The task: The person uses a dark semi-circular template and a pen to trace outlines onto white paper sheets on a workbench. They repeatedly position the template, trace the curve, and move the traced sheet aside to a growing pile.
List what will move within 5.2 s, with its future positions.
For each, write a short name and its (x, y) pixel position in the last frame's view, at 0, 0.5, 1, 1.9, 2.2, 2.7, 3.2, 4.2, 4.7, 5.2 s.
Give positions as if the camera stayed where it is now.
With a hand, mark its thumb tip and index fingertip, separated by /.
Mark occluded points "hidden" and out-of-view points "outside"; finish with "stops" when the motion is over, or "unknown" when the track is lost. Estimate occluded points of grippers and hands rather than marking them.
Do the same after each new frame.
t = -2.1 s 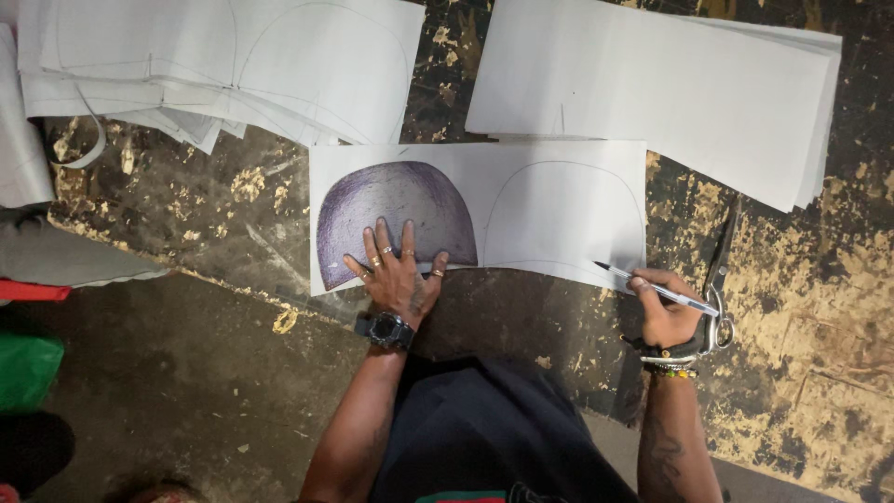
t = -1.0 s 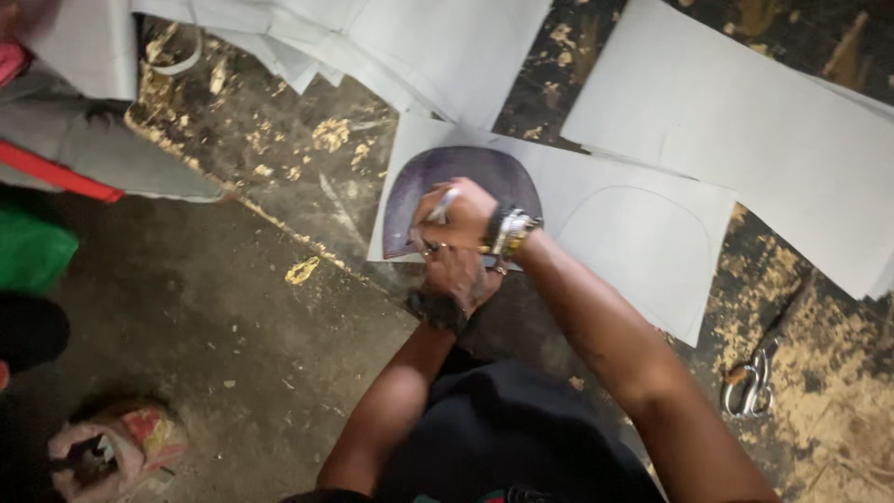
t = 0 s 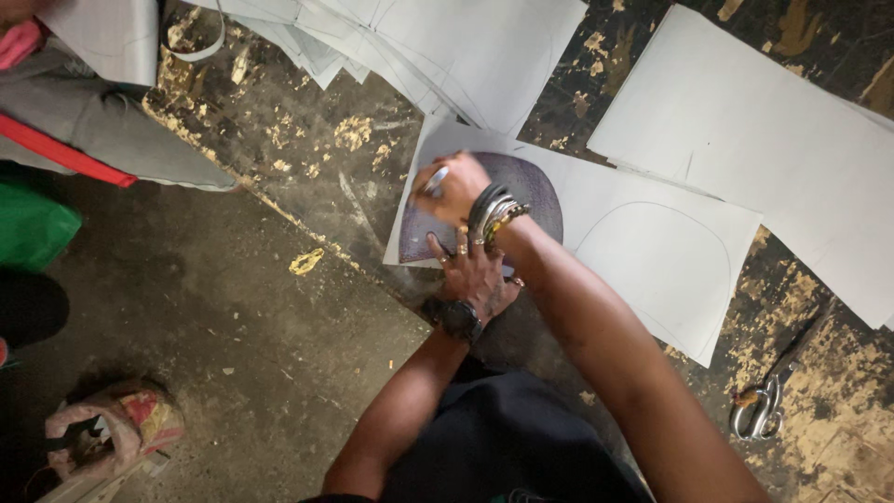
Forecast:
dark purple semi-circular template: (489, 208) (489, 213) (508, 213) (518, 213) (520, 212) (517, 205) (545, 213) (575, 321) stops
white ballpoint pen: (433, 182) (559, 163) (594, 334) (463, 251) (463, 252) (556, 258) (677, 292) (713, 356) stops
white paper sheet with two traced outlines: (576, 231) (576, 231) (576, 231) (576, 231) (576, 231) (576, 231) (576, 231) (597, 215) (463, 25) outside
left hand: (524, 276)/(503, 228) (529, 264)/(505, 221) (529, 264)/(508, 223) (517, 203)/(502, 211) (520, 203)/(502, 213) (515, 200)/(498, 207) (537, 246)/(520, 233) (467, 121)/(464, 116) (494, 70)/(468, 15) (547, 61)/(511, 6)
right hand: (417, 196)/(416, 194) (543, 161)/(540, 163) (565, 326)/(569, 324) (451, 257)/(448, 248) (444, 259)/(441, 248) (535, 256)/(539, 250) (669, 288)/(663, 278) (724, 358)/(712, 356) (719, 355)/(701, 346) (717, 354)/(700, 348)

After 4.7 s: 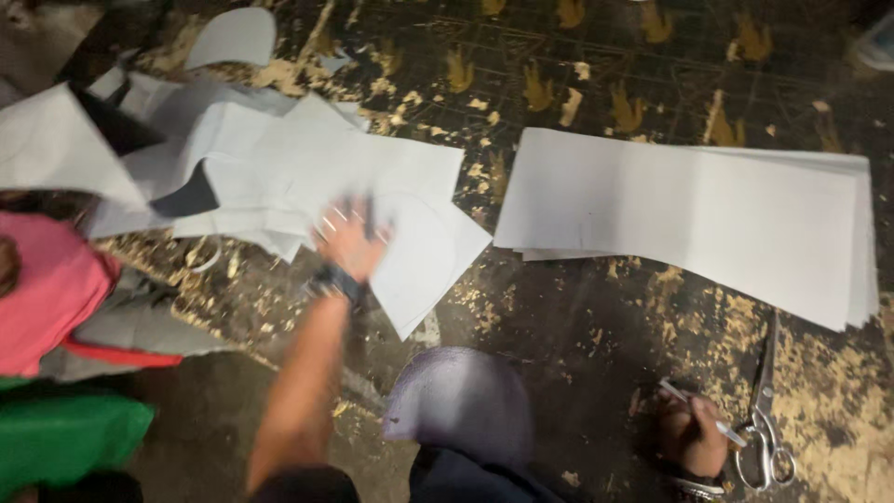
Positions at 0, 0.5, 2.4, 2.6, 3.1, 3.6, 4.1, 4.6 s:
dark purple semi-circular template: (460, 404) (460, 404) (460, 404) (460, 404) (460, 404) (488, 441) (508, 494) (604, 415)
white ballpoint pen: (703, 414) (699, 410) hidden hidden (607, 375) (563, 400) (615, 458) (736, 398)
white paper sheet with two traced outlines: (349, 203) (350, 161) (393, 192) stops
white paper sheet: (677, 204) (677, 204) (642, 185) (631, 291) (587, 265) (596, 284) (540, 317) (520, 307)
left hand: (384, 223)/(356, 193) (426, 201)/(389, 176) (450, 251)/(423, 225) (446, 251)/(422, 227) (460, 326)/(430, 306) (481, 346)/(453, 301) (419, 359)/(412, 335) (464, 360)/(453, 358)
right hand: (702, 402)/(682, 398) (699, 401)/(681, 400) (580, 183)/(563, 180) (632, 240)/(613, 234) (600, 378)/(602, 370) (540, 430)/(583, 396) (604, 489)/(622, 480) (692, 408)/(731, 411)

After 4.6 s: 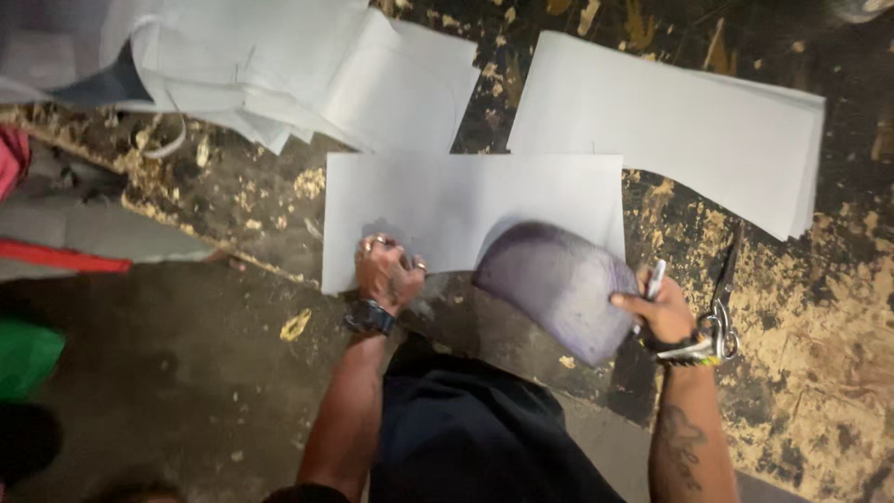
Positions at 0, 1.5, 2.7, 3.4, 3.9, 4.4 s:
dark purple semi-circular template: (556, 289) (406, 246) (409, 234) (403, 234) (401, 246) (408, 239)
white ballpoint pen: (651, 291) (534, 231) (358, 259) (352, 262) (391, 171) (503, 258)
left hand: (415, 261)/(404, 259) (442, 272)/(403, 241) (445, 269)/(409, 243) (446, 276)/(412, 247) (444, 269)/(405, 240) (447, 269)/(408, 239)
right hand: (615, 300)/(645, 301) (530, 217)/(519, 226) (353, 279)/(352, 274) (349, 283)/(347, 278) (379, 187)/(378, 186) (480, 253)/(486, 253)

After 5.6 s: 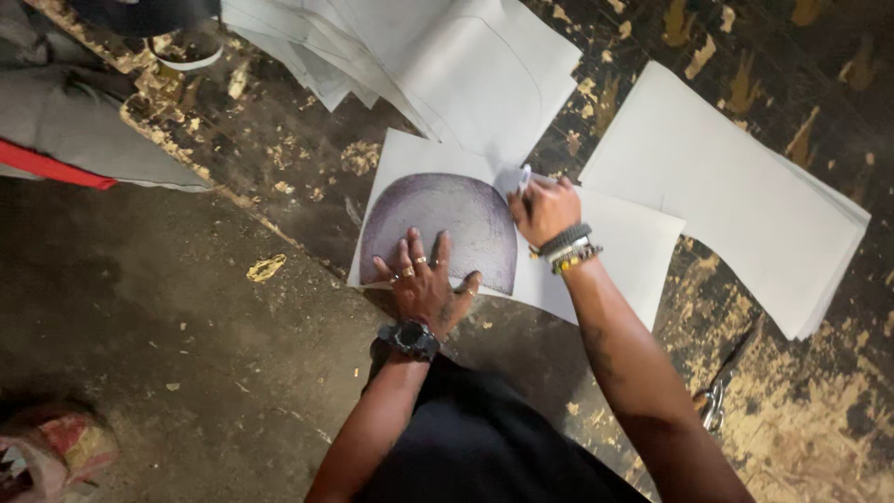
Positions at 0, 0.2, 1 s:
white ballpoint pen: (524, 182) (486, 146) (401, 242)
right hand: (511, 192)/(526, 205) (483, 159)/(498, 173) (379, 242)/(397, 240)

